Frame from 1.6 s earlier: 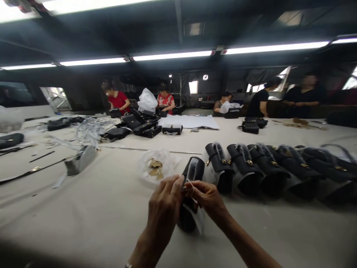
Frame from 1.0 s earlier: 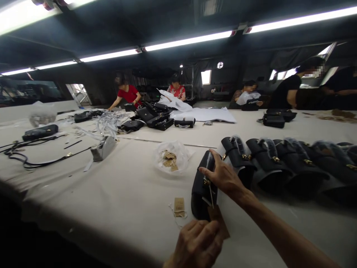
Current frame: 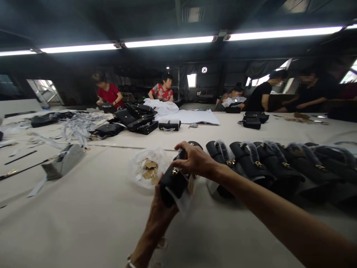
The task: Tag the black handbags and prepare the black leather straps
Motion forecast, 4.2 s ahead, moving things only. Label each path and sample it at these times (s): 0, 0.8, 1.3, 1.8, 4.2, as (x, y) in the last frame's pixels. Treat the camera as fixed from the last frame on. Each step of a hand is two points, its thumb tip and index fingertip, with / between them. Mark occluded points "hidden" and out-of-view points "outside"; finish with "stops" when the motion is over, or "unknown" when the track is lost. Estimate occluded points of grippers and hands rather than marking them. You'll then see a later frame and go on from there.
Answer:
black handbag with wrapped handle: (177, 179) (203, 158) (213, 164) (217, 170) (216, 160)
brown paper tag with string: (191, 184) (188, 156) (202, 154) (205, 158) (202, 155)
left hand: (179, 200)/(163, 176) (195, 162)/(189, 158) (208, 160)/(206, 159) (212, 163)/(207, 157) (178, 206)/(175, 203)
right hand: (174, 160)/(175, 150) (196, 139)/(203, 139) (207, 149)/(208, 148) (212, 151)/(212, 147) unknown

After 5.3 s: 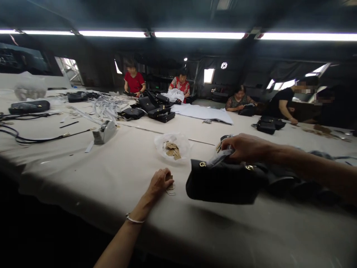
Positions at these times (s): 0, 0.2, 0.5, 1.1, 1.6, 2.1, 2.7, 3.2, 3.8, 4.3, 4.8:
black handbag with wrapped handle: (224, 181) (236, 196) (224, 193) (238, 192) (238, 192) (238, 192) (238, 192) (231, 197) stops
brown paper tag with string: hidden hidden (164, 174) (205, 207) (269, 258) outside (268, 267) (277, 221) (252, 198) (268, 211) (243, 199)
left hand: (171, 180)/(170, 177) (170, 177)/(170, 175) (168, 171)/(164, 166) (259, 242)/(237, 210) (251, 257)/(246, 262) outside (280, 262)/(284, 258) (222, 174)/(229, 171) (231, 171)/(229, 175) (227, 177)/(227, 183) (227, 189)/(223, 194)
right hand: (226, 160)/(226, 156) (227, 156)/(226, 148) (218, 160)/(221, 155) outside/(244, 223) outside/(270, 241) outside/(272, 263) outside (252, 187)/(247, 191) (236, 179)/(231, 179) (247, 192)/(237, 184) (248, 187)/(243, 181)

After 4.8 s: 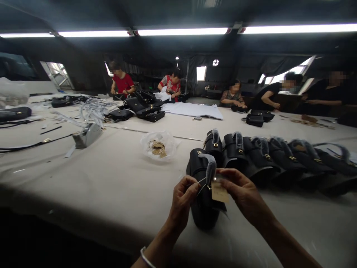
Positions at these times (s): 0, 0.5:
right hand: (221, 179)/(219, 174) (210, 189)/(206, 186)

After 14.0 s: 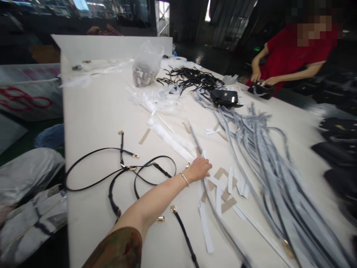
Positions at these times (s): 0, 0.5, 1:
left hand: (208, 175)/(208, 170) (204, 164)/(205, 169) (220, 238)/(225, 217)

